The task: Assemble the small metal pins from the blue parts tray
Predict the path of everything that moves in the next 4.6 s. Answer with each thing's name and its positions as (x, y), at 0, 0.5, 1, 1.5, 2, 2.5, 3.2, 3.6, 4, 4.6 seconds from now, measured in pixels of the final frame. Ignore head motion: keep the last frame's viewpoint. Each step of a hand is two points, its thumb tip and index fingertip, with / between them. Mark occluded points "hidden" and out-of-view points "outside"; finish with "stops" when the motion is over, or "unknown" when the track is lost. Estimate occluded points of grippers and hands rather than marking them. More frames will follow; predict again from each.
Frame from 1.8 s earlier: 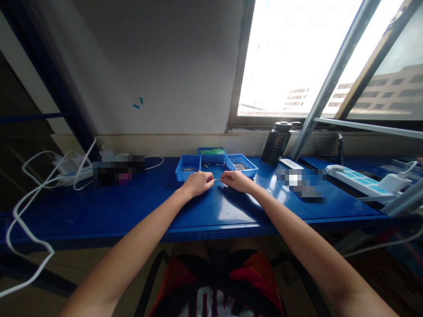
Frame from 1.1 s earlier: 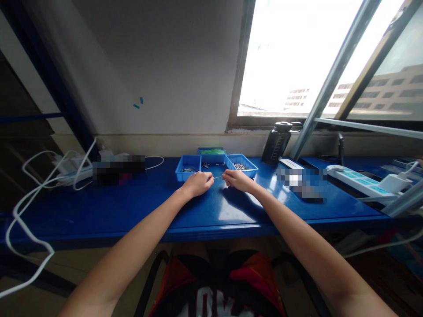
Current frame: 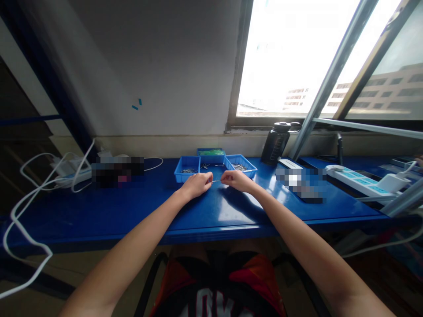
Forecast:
left hand: (211, 184)/(212, 183) (214, 180)/(212, 182) (214, 176)/(212, 184) (213, 181)/(213, 180) (214, 178)/(212, 180) (214, 176)/(211, 185) (218, 177)/(218, 177) (218, 179)/(217, 179) (215, 184)/(215, 182) (214, 182)/(213, 182)
right hand: (223, 182)/(222, 182) (222, 177)/(223, 182) (222, 174)/(225, 182) (222, 179)/(222, 180) (222, 176)/(222, 181) (222, 175)/(225, 184) (219, 182)/(218, 187) (219, 182)/(219, 186) (219, 181)/(219, 183) (222, 179)/(222, 181)

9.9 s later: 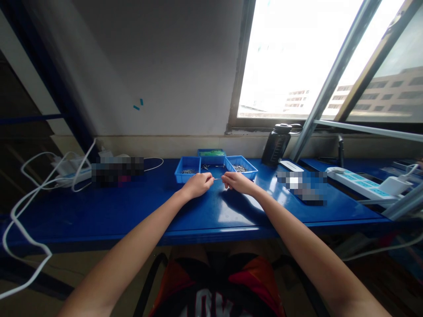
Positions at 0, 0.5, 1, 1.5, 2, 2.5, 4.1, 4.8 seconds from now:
left hand: (214, 179)/(212, 184) (212, 184)/(211, 184) (214, 178)/(211, 184) (215, 178)/(212, 185) (213, 183)/(213, 183) (215, 177)/(211, 184) (212, 187)/(206, 191) (213, 187)/(207, 192)
right hand: (222, 177)/(225, 185) (223, 183)/(222, 184) (222, 178)/(224, 185) (222, 178)/(225, 184) (223, 181)/(222, 182) (222, 177)/(225, 184) (210, 172)/(208, 169) (209, 174)/(212, 176)

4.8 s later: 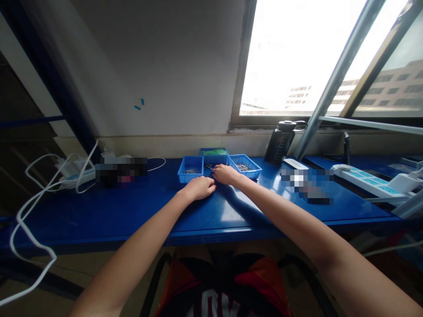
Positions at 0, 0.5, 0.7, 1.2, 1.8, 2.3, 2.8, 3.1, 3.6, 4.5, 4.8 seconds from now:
small metal pin: (212, 169) (220, 176) (221, 176) (222, 176) (222, 176) (222, 177) (217, 179) (218, 181) (218, 180) (220, 180) (219, 183)
left hand: (217, 188)/(210, 192) (217, 188)/(210, 192) (217, 187)/(210, 192) (217, 187)/(211, 191) (217, 187)/(211, 191) (217, 187)/(211, 191) (215, 184)/(212, 181) (215, 185)/(213, 188) (215, 183)/(213, 187) (219, 181)/(219, 180) (218, 185)/(219, 182)
right hand: (212, 174)/(215, 176) (220, 181)/(224, 182) (224, 180)/(224, 178) (225, 179)/(223, 178) (224, 180)/(223, 181) (227, 179)/(224, 178) (224, 180)/(219, 179) (224, 181)/(220, 180) (224, 181)/(222, 182) (221, 183)/(220, 186) (221, 186)/(218, 186)

